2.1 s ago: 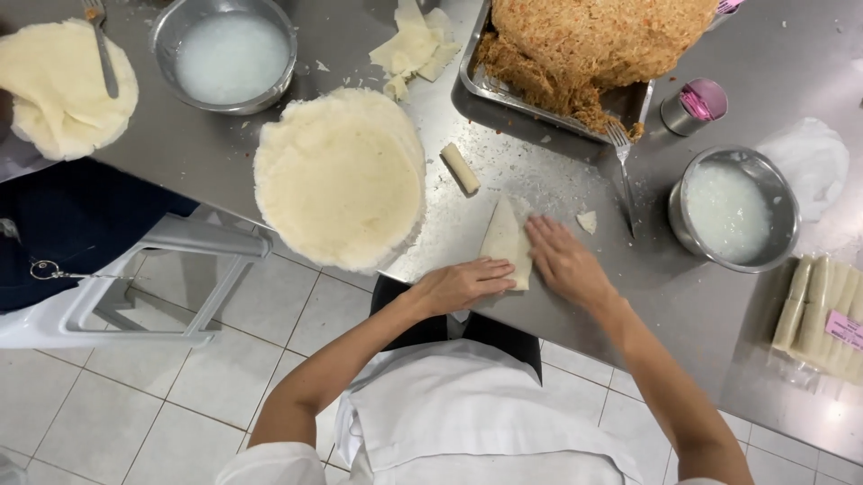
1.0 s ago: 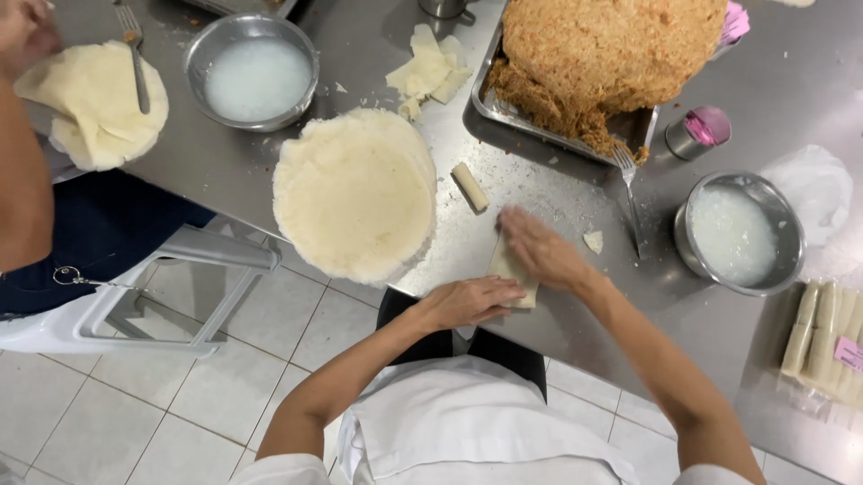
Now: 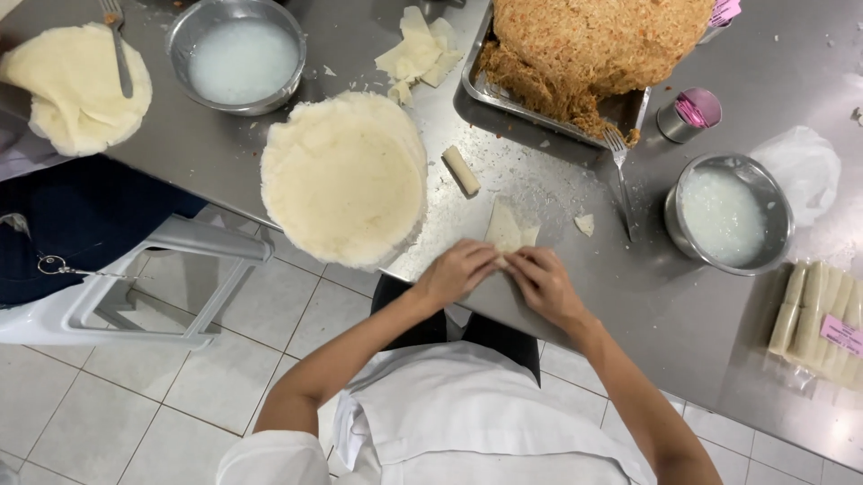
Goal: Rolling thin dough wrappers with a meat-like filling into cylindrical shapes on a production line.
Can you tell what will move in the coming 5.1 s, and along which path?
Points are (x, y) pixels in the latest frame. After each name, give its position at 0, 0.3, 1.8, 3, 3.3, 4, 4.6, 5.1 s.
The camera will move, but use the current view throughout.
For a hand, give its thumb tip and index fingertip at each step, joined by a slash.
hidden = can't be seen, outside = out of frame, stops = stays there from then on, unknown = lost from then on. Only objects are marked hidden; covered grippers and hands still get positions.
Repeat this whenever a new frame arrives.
thin wrapper made into a spring roll: (507, 242) (510, 236) (510, 241) (483, 174) (476, 156) stops
thin wrapper made into a spring roll: hidden hidden hidden hidden (507, 258) (512, 250) (524, 247) (577, 260)
small stack of round wrappers: (345, 182) (345, 182) (345, 182) (451, 215) (507, 264) (506, 273) (502, 279) (417, 255)
left hand: (497, 266)/(500, 258) (503, 240)/(509, 236) (498, 246)/(506, 233) (499, 271)/(513, 245) (428, 224)/(444, 218) (458, 299)/(441, 254) (487, 237)/(491, 242) (397, 190)/(375, 161)
right hand: (511, 267)/(506, 256) (522, 242)/(518, 232) (520, 242)/(515, 231) (622, 224)/(623, 209) (457, 299)/(466, 278) (534, 247)/(499, 249) (508, 244)/(517, 221) (612, 230)/(603, 229)

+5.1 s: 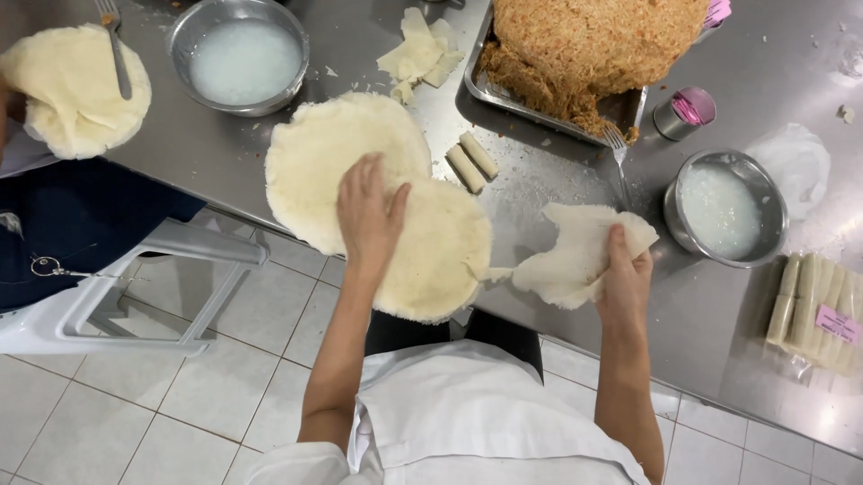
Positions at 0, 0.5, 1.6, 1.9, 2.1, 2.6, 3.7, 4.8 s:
thin wrapper made into a spring roll: (583, 253) (695, 239) (514, 264) stops
small stack of round wrappers: (425, 251) (370, 192) (350, 187) stops
metal fork: (622, 175) (622, 175) (622, 175) (622, 175) (622, 175) (622, 175) (665, 135) (660, 154)
left hand: (406, 185)/(383, 157) (323, 151)/(307, 152) (520, 261)/(516, 224) (524, 265)/(514, 224) (501, 257)/(484, 214) (477, 247)/(471, 215) (476, 241)/(471, 212) (478, 240)/(472, 212)
right hand: (618, 222)/(608, 222) (732, 242)/(736, 230) (530, 296)/(531, 277) (668, 229)/(664, 230) (686, 190)/(683, 190) (503, 232)/(513, 196) (664, 143)/(652, 122) (658, 163)/(647, 144)

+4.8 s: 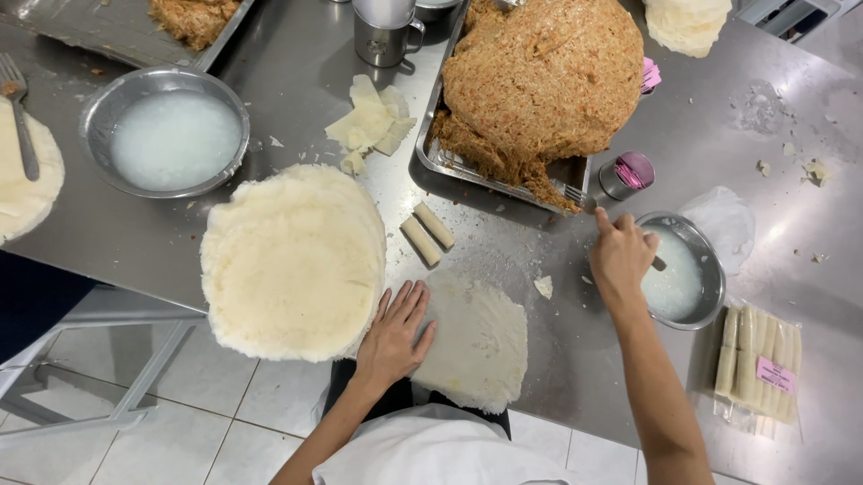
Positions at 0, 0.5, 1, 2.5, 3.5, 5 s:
thin wrapper made into a spring roll: (468, 341) (468, 341) (468, 341) (474, 336) (475, 320) (485, 321)
metal fork: (610, 225) (604, 216) (606, 231) (563, 254) stops
portion of orange meat filling: hidden (562, 203) (566, 213) (481, 374) hidden hidden
left hand: (436, 323)/(429, 292) (435, 323)/(430, 293) (434, 328)/(425, 291) (467, 387)/(462, 379) (478, 359)/(489, 355) (464, 351)/(483, 344)
right hand: (609, 234)/(597, 215) (591, 217)/(574, 208) (605, 237)/(595, 221) (572, 287)/(569, 276) (510, 359)/(506, 348) (502, 365)/(498, 355)

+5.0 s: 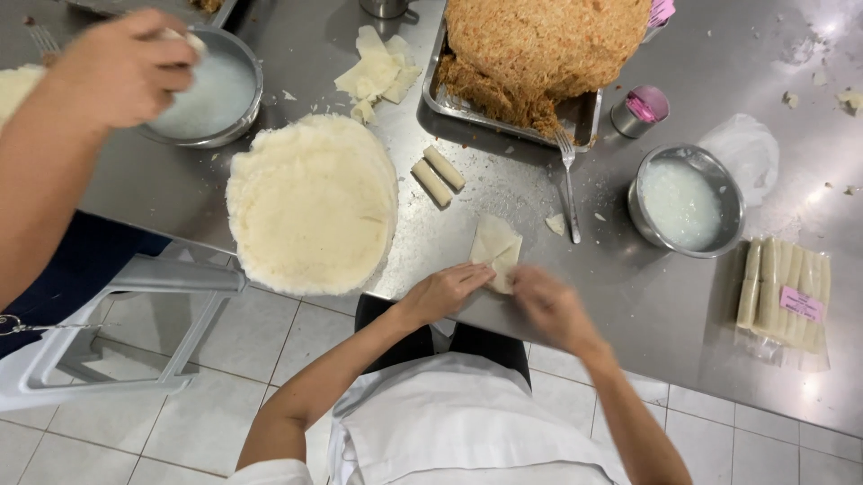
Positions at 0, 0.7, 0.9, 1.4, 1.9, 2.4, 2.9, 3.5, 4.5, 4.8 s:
thin wrapper made into a spring roll: (496, 255) (493, 257) (494, 258) (493, 262) (496, 250) (498, 244) (498, 224) (489, 243) (440, 180) (440, 180)
small stack of round wrappers: (316, 214) (316, 214) (316, 214) (316, 214) (316, 214) (316, 214) (316, 214) (316, 214) (350, 215) (485, 281)
left hand: (476, 282)/(494, 275) (484, 286)/(496, 279) (484, 287)/(497, 280) (485, 286)/(495, 283) (479, 264)/(483, 258) (490, 248)/(493, 238) (495, 233)/(503, 212) (419, 236)/(396, 193) (406, 260)/(410, 225) (475, 259)/(477, 235)
right hand: (513, 288)/(509, 281) (497, 257)/(488, 230) (501, 240)/(494, 215) (503, 241)/(493, 216) (507, 265)/(504, 257) (507, 254)/(503, 244) (512, 235)/(508, 221) (495, 253)/(494, 236) (658, 280)/(657, 269) (554, 283)/(552, 271)

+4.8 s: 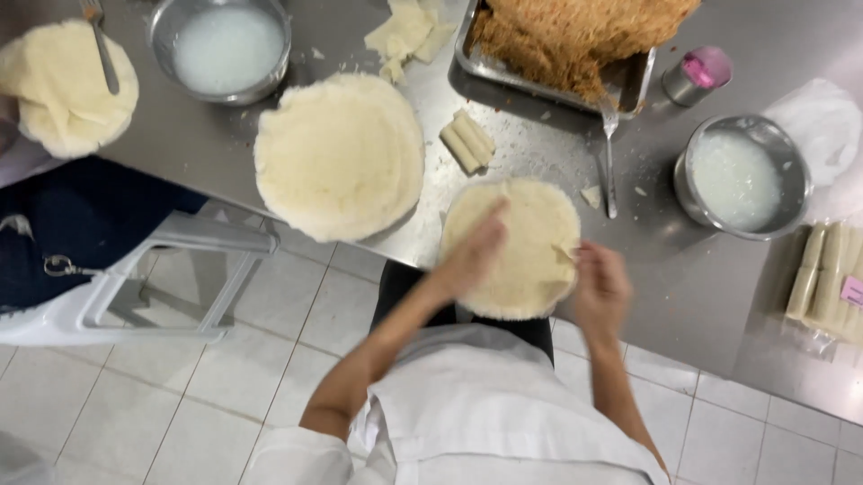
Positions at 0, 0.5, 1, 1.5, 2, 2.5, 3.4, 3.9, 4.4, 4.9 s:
thin translucent dough wrapper: (512, 247) (516, 243) (518, 244) (526, 235) (525, 245) (535, 227) (600, 271) (513, 276) (501, 247) (509, 250)
small stack of round wrappers: (511, 249) (514, 248) (516, 252) (514, 257) (512, 261) (505, 258) (311, 156) stops
left hand: (502, 225)/(506, 201) (447, 266)/(447, 251) (481, 282)/(464, 248) (463, 271)/(446, 225) (469, 248)/(478, 218) (487, 222)/(499, 208) (351, 171)/(295, 134) (482, 252)/(483, 263) (469, 216)/(471, 188) (504, 259)/(485, 206)
right hand: (586, 257)/(585, 243) (470, 278)/(471, 277) (473, 275)/(471, 282) (524, 243)/(528, 248) (507, 239)/(509, 233) (512, 233)/(520, 219) (648, 249)/(636, 247) (548, 287)/(543, 274) (516, 235)/(519, 213) (691, 159)/(706, 152)

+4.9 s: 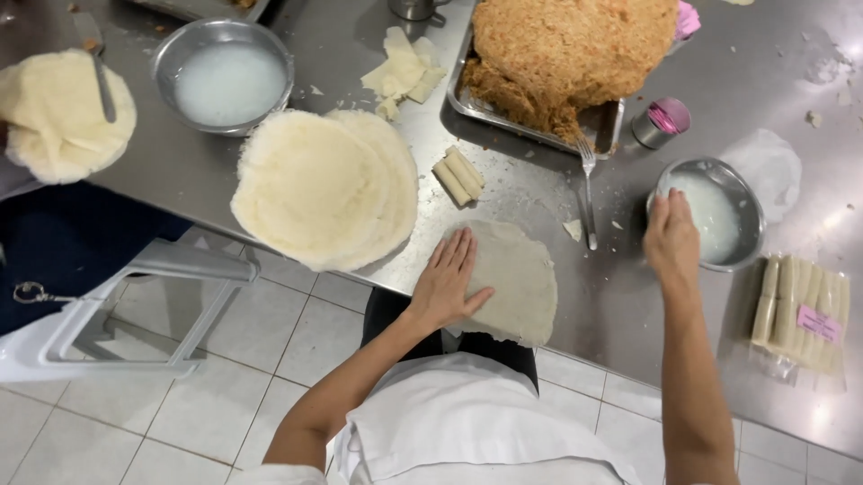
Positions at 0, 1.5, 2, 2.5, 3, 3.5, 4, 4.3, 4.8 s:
metal fork: (589, 193) (640, 159) (637, 136) (614, 141) (608, 146) (572, 259) (567, 319) (548, 314) (608, 199)
portion of orange meat filling: hidden hidden hidden (576, 141) (557, 132) (523, 243) (499, 299) stops
left hand: (495, 289)/(476, 239) (486, 286)/(468, 252) (482, 271)/(469, 250) (475, 262)/(468, 248) (474, 259)/(468, 247) (470, 261)/(468, 246) (487, 318)/(486, 268) (462, 342)/(485, 270) (479, 333)/(486, 327)
right hand: (660, 198)/(672, 191) (630, 159)/(624, 141) (633, 142)/(621, 126) (608, 142)/(596, 131) (590, 152)/(579, 146) (564, 270)/(555, 255) (560, 322)/(548, 311) (542, 320)/(529, 308) (594, 219)/(603, 190)

